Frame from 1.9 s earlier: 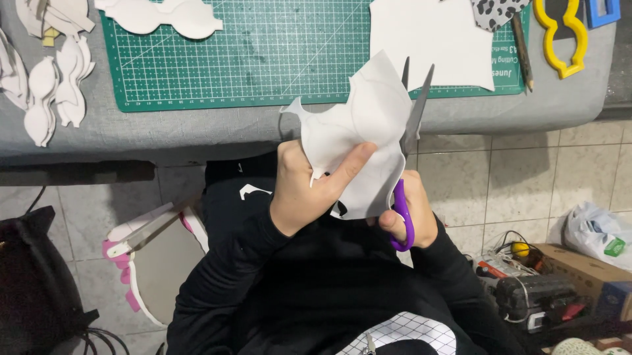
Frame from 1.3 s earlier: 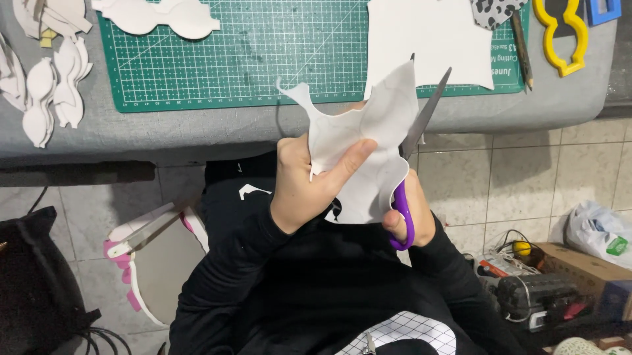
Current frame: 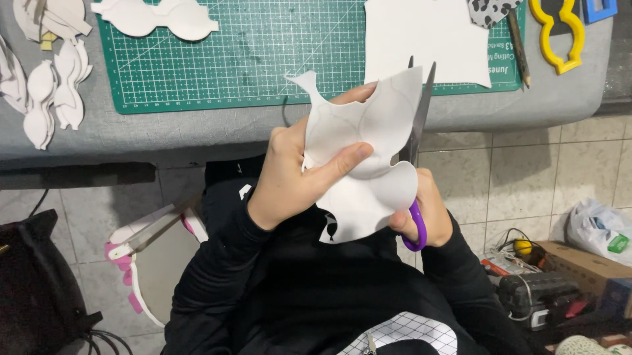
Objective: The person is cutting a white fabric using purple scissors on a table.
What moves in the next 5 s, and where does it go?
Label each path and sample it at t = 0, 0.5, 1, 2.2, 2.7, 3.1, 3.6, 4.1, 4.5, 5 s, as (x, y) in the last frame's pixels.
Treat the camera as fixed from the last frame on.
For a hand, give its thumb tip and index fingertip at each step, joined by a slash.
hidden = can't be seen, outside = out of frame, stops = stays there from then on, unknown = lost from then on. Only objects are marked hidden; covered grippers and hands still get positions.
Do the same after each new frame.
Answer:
left hand: (366, 150)/(364, 91) (367, 155)/(369, 93) (366, 147)/(368, 85) (360, 154)/(369, 63) (358, 155)/(361, 69) (359, 161)/(374, 65) (357, 160)/(368, 63) (374, 168)/(376, 77) (379, 173)/(371, 88) (366, 172)/(351, 91)
right hand: (396, 222)/(373, 189) (406, 222)/(381, 197) (400, 228)/(395, 207) (404, 225)/(402, 200) (404, 231)/(417, 204) (414, 230)/(412, 199) (403, 226)/(421, 200) (408, 226)/(404, 203) (390, 221)/(369, 181) (379, 208)/(388, 194)

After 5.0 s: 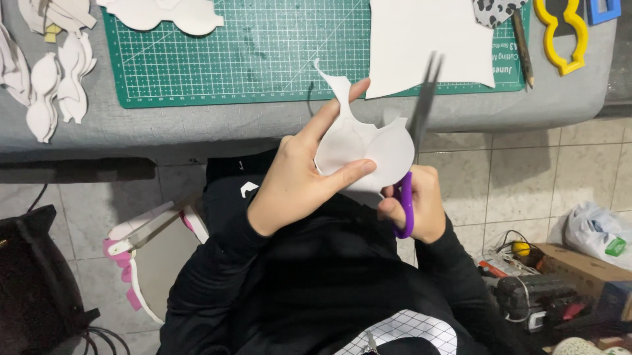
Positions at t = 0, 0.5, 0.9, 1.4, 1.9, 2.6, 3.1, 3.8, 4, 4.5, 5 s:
left hand: (372, 169)/(359, 86) (338, 141)/(379, 96) (417, 49)/(420, 34) (359, 165)/(365, 156) (361, 160)/(366, 151) (362, 170)/(362, 162) (362, 173)/(363, 165) (367, 174)/(369, 169) (372, 177)/(372, 173) (373, 177)/(374, 173) (368, 170)/(358, 154)
right hand: (383, 206)/(391, 193) (419, 137)/(469, 131) (403, 104)/(444, 105) (420, 143)/(446, 142) (396, 254)/(407, 231) (373, 239)/(385, 213) (372, 237)/(389, 216) (375, 238)/(380, 221) (375, 239)/(371, 224) (377, 237)/(372, 226) (374, 239)/(378, 230)

